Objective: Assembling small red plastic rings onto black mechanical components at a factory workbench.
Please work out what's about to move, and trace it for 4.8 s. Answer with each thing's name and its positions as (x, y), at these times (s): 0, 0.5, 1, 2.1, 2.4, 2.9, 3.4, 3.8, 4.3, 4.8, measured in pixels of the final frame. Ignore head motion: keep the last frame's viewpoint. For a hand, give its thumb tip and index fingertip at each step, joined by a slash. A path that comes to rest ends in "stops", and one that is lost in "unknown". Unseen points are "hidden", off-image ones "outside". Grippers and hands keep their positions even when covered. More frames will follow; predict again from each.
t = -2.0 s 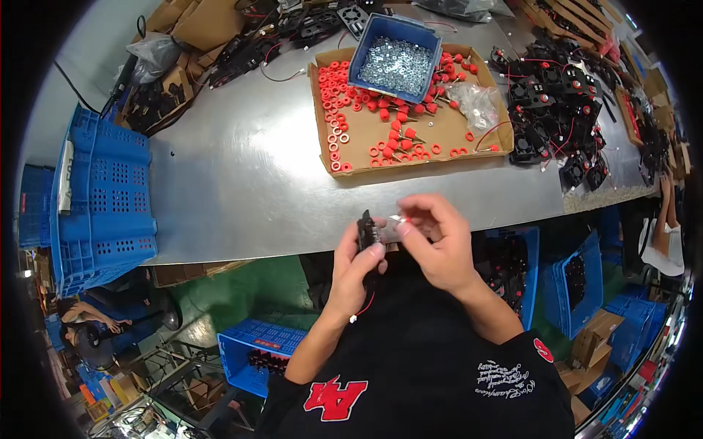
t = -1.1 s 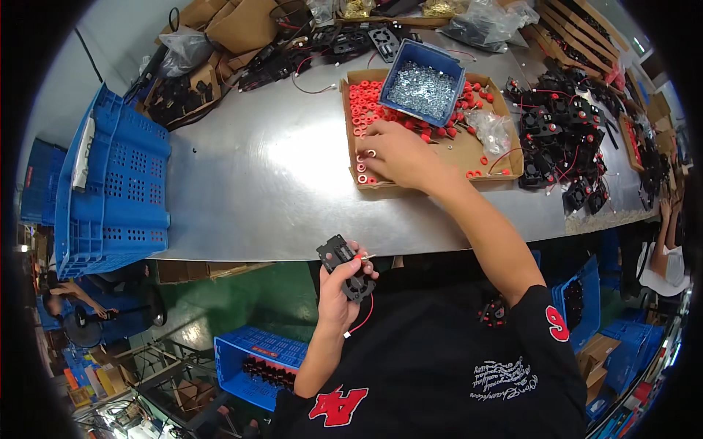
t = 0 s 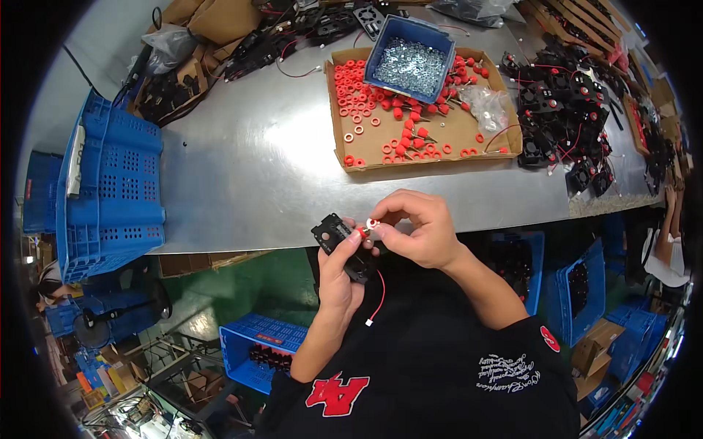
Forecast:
black fan module with red wire: (344, 246) (359, 251) (364, 255) (381, 235) (392, 230) (397, 212) stops
red terminal post with metal pin: (361, 233) (378, 235) (381, 234) (393, 236) (405, 229) (403, 212) stops
red and white ring: (372, 223) (383, 236) hidden hidden hidden hidden hidden hidden hidden hidden
left hand: (354, 233)/(350, 219) (369, 236)/(370, 224) (348, 242)/(382, 233) (382, 240)/(380, 214) (393, 241)/(380, 219) (409, 226)/(390, 205) (406, 225)/(390, 202) stops
right hand: (383, 230)/(378, 217) (390, 239)/(388, 227) (384, 242)/(385, 228) (400, 244)/(403, 227) (412, 237)/(413, 220) (415, 223)/(425, 185) (399, 147)/(396, 142) (395, 144)/(396, 136) (422, 222)/(414, 212) (431, 196)/(425, 184)

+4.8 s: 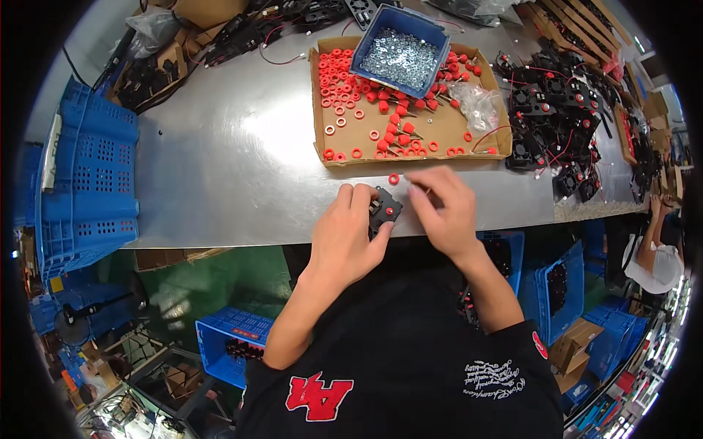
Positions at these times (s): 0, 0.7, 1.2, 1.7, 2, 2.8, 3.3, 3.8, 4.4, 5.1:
small red plastic ring: (393, 179) (391, 210) (387, 210) (385, 210) (388, 213) (391, 212) stops
left hand: (388, 224)/(374, 198) (388, 224)/(370, 200) (387, 225)/(369, 195) (374, 218)/(347, 198) (377, 219)/(349, 201) (378, 221)/(349, 207) stops
right hand: (414, 193)/(407, 181) (403, 216)/(400, 203) (397, 217)/(393, 204) (414, 115)/(417, 107) (492, 98)/(495, 96) (449, 145)/(445, 142) (400, 211)/(397, 205) (399, 206)/(401, 209) (405, 203)/(406, 207) (417, 69)/(414, 71)

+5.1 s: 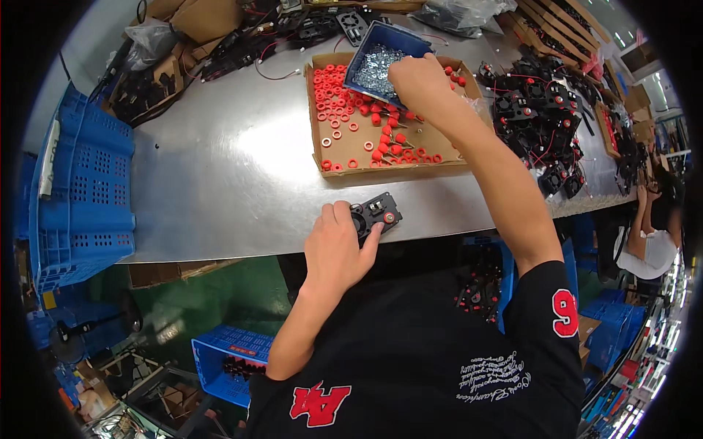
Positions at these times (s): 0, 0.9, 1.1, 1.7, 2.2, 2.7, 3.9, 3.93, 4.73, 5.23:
small red plastic ring: (389, 217) (391, 218) (391, 217) (391, 217) (391, 217) (395, 218) (392, 217) (392, 217) (391, 218) (373, 210)
small metal nut: hidden hidden hidden hidden hidden (397, 202) (395, 217) (395, 217) (393, 218) (370, 210)
right hand: (406, 82)/(403, 84) (402, 87)/(395, 83) (402, 66)/(403, 67) (413, 70)/(409, 63) (407, 78)/(404, 76) (407, 205)/(399, 194) (396, 224)/(396, 208) (395, 226)/(396, 208) (417, 222)/(410, 221) (409, 235)/(414, 217)

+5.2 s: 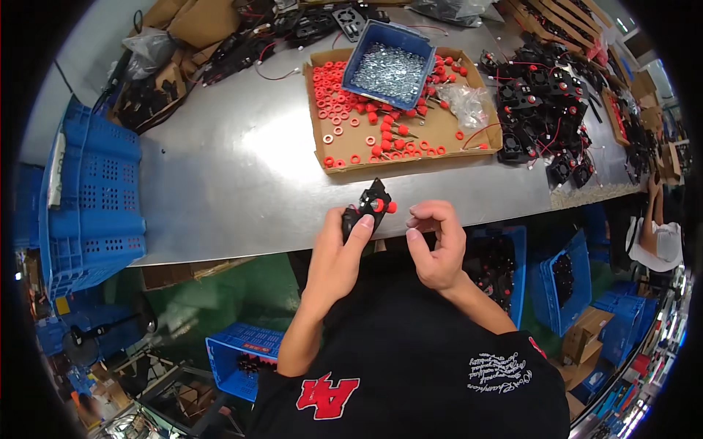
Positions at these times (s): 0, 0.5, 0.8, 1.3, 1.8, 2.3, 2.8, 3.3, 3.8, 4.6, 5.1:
black fan module with red wire: (367, 211) (394, 224) (504, 156) (535, 122) hidden hidden hidden hidden hidden hidden hidden
black fan module with red wire: hidden hidden hidden (218, 58) (224, 59) (205, 111) (381, 212) (367, 257) (353, 260) (342, 272) (351, 272)
red terminal post with metal pin: (390, 207) (403, 219) (513, 148) (530, 112) hidden hidden hidden hidden hidden hidden hidden
small red plastic ring: (378, 205) (391, 218) hidden hidden hidden hidden hidden hidden hidden hidden hidden
left hand: (371, 220)/(355, 218) (382, 226)/(393, 237) (408, 247)/(406, 233) (347, 215)/(349, 208) (241, 71)/(234, 59) (210, 125)/(216, 128) (375, 273)/(368, 275) (377, 273)/(369, 248) (351, 265)/(375, 253) (339, 244)/(357, 242) (343, 242)/(362, 232)
right hand: (414, 229)/(418, 211) (391, 254)/(409, 196) (495, 168)/(517, 135) (507, 161)/(544, 144) (503, 173)/(537, 159) (502, 182)/(529, 168) (382, 235)/(375, 222) (425, 110)/(425, 108) (445, 106)/(451, 97) (374, 193)/(369, 180) (372, 133)/(372, 129)

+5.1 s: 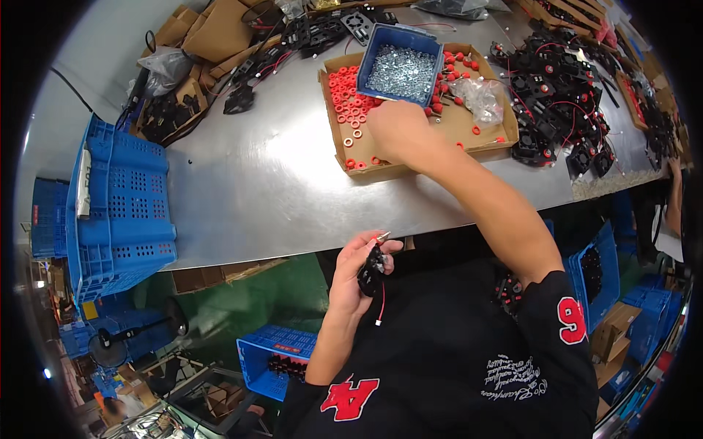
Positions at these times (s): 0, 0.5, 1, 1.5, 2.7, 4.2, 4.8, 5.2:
black fan module with red wire: (371, 270) (369, 266) (361, 280) (362, 278) (359, 273) (346, 276) stops
red terminal post with metal pin: (382, 237) (380, 242) (374, 252) (377, 249) (380, 243) (374, 246) stops
left hand: (366, 242)/(385, 232) (364, 241)/(384, 235) (357, 249)/(376, 247) (359, 244)/(379, 245) (359, 242)/(381, 240) (353, 244)/(375, 242) stops
right hand: (390, 135)/(390, 131) (419, 132)/(418, 127) (369, 128)/(365, 112) (359, 114)/(356, 105) (378, 120)/(368, 115) (374, 130)/(376, 126) (374, 136)/(373, 131) (370, 131)/(373, 122)

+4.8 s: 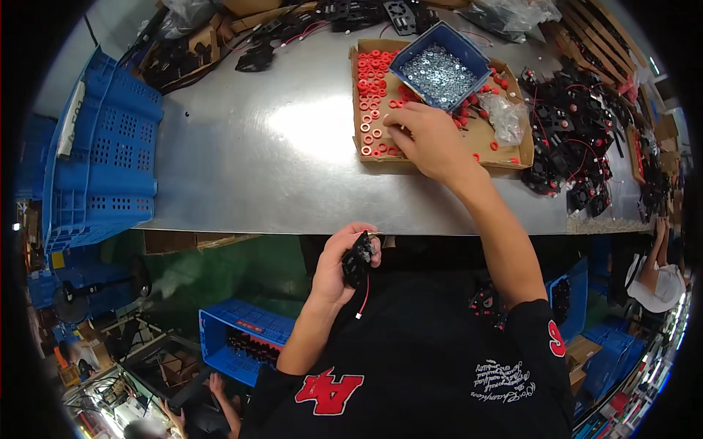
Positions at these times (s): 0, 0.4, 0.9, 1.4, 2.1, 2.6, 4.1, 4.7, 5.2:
black fan module with red wire: (357, 260) (354, 262) (363, 261) (368, 268) (382, 247) (396, 236) (408, 208) stops
red terminal post with metal pin: (371, 233) (369, 233) (380, 232) (390, 233) (425, 217) (408, 230) (416, 210) stops
left hand: (353, 228)/(376, 229) (350, 231)/(372, 228) (359, 228)/(383, 228) (368, 230)/(389, 234) (365, 215)/(404, 230) (395, 240)/(401, 224) (417, 220)/(397, 206) stops
right hand: (396, 125)/(395, 120) (389, 119)/(393, 111) (399, 235)/(395, 223) (407, 234)/(400, 222) (431, 222)/(420, 206) (416, 236)/(417, 223) (447, 203)/(451, 177) (406, 142)/(402, 143) (407, 134)/(405, 130)

